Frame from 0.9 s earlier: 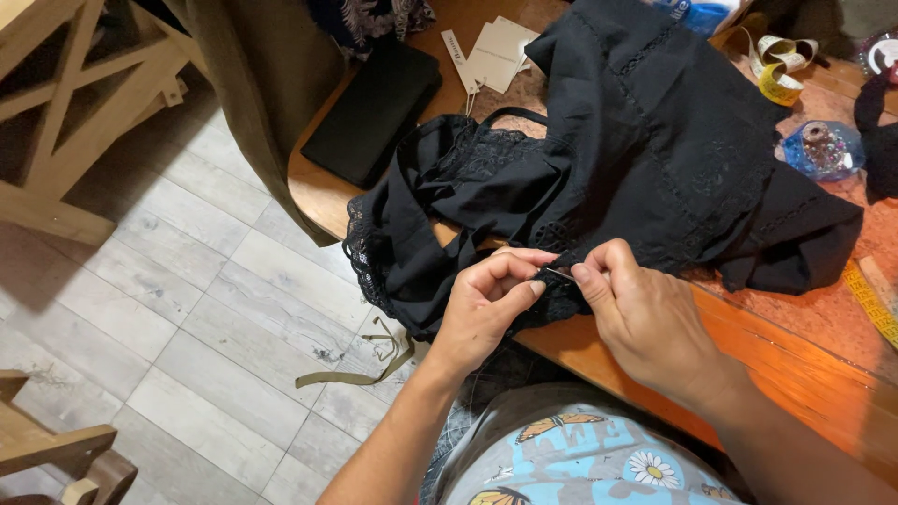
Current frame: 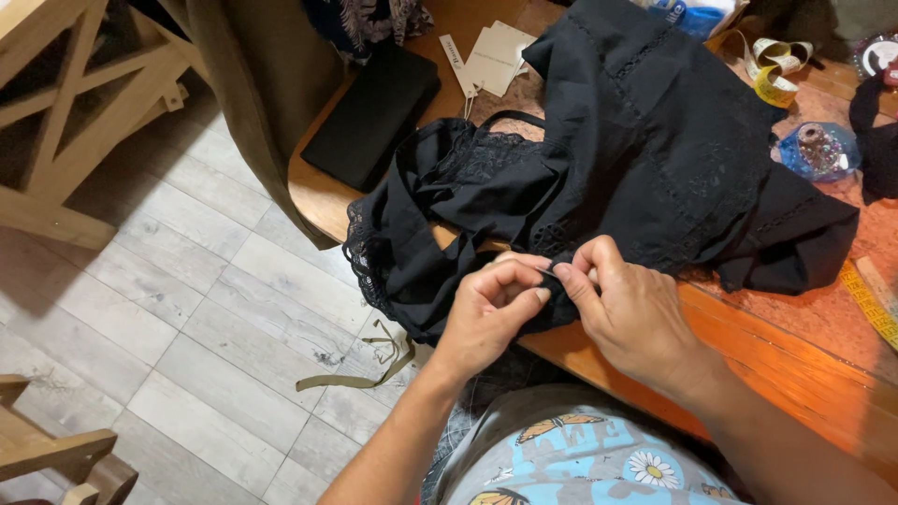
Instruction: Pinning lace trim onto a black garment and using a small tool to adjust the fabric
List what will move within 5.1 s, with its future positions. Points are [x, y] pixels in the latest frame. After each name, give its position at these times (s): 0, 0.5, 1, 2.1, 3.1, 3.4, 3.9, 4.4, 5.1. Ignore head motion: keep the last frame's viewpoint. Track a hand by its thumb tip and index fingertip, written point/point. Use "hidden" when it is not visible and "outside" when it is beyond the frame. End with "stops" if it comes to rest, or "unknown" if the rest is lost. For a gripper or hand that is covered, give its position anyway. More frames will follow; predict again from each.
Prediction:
small metal thread snips: [567, 279] [610, 248] [608, 243] [577, 284] [566, 275] [563, 273] [625, 236] [612, 245] [647, 256]
left hand: [546, 292]/[546, 287] [544, 290]/[543, 288] [548, 286]/[543, 286] [552, 275]/[555, 273] [555, 279]/[557, 277] [556, 280]/[559, 278] [554, 279]/[557, 276] [556, 281]/[560, 281] [543, 268]/[547, 263]
right hand: [567, 266]/[585, 274] [567, 267]/[575, 220] [573, 261]/[590, 227] [596, 271]/[597, 280] [584, 269]/[597, 276] [579, 267]/[598, 273] [604, 239]/[602, 224] [587, 244]/[586, 242] [612, 263]/[625, 253]

